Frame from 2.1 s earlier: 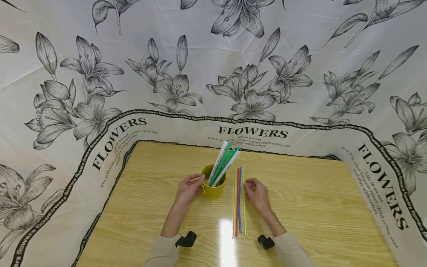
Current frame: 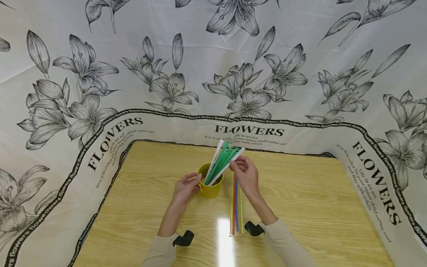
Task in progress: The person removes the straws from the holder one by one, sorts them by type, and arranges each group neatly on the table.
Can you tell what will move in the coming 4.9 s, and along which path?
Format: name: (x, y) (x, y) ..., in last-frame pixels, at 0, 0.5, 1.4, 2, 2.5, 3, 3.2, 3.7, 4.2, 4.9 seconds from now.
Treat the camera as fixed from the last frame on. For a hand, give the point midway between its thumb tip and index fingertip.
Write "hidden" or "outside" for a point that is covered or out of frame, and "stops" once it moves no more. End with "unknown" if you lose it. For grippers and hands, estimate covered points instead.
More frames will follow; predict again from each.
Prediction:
white wrapped straw: (227, 166) (231, 164) (249, 165) (257, 179) (261, 190) (264, 199) (262, 199) stops
right hand: (238, 160) (244, 157) (266, 151) (272, 163) (271, 172) (271, 180) (269, 181) (266, 184) (265, 177) (254, 163)

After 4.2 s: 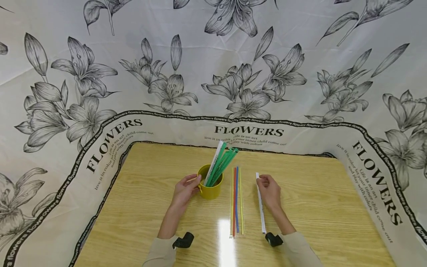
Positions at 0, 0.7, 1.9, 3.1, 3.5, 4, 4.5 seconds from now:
green wrapped straw: hidden (223, 167) (227, 165) (248, 163) (253, 173) (262, 184) (269, 191)
right hand: (265, 177) (254, 164) (237, 158) (266, 148) (269, 156) (274, 165) (278, 172)

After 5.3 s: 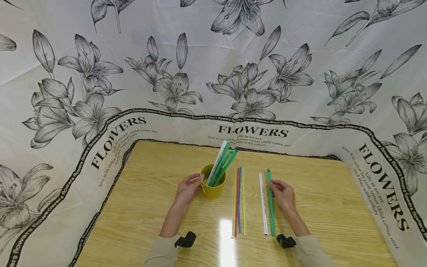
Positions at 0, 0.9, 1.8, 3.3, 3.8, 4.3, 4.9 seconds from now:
green wrapped straw: (225, 168) (225, 168) (225, 168) (226, 168) (236, 165) (246, 164) (262, 176)
right hand: (275, 181) (272, 181) (262, 169) (234, 163) (248, 158) (264, 153) (275, 161)

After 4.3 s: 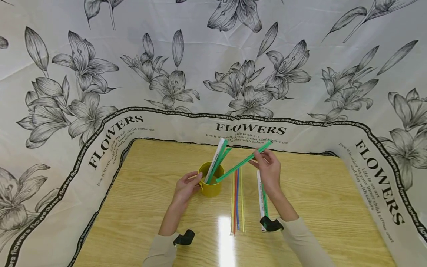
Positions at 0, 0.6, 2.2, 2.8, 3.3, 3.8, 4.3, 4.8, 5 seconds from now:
green wrapped straw: (244, 162) (261, 174) (274, 196) (271, 198) (269, 194) stops
right hand: (262, 151) (273, 158) (279, 178) (273, 179) (272, 175) (265, 167) (257, 161) (246, 156) (242, 156)

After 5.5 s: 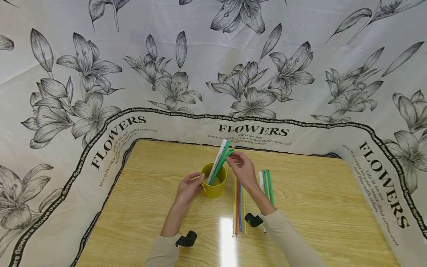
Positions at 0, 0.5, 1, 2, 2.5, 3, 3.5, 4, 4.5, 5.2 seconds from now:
green wrapped straw: (222, 165) (224, 164) (230, 162) (248, 161) (257, 175) (266, 186) (277, 195) (279, 198) (277, 200) (276, 202)
right hand: (235, 156) (238, 154) (247, 148) (268, 143) (273, 153) (277, 162) (283, 169) (284, 173) (282, 178) (280, 176)

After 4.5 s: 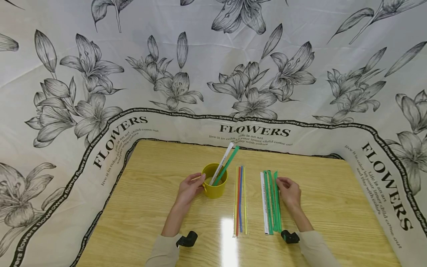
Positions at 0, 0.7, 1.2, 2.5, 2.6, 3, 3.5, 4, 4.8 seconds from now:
green wrapped straw: (227, 165) (227, 165) (227, 165) (227, 165) (227, 165) (226, 166) (229, 165) (240, 163) (259, 168)
right hand: (283, 178) (282, 177) (276, 168) (249, 156) (247, 156) (239, 157) (241, 156) (256, 151) (275, 150)

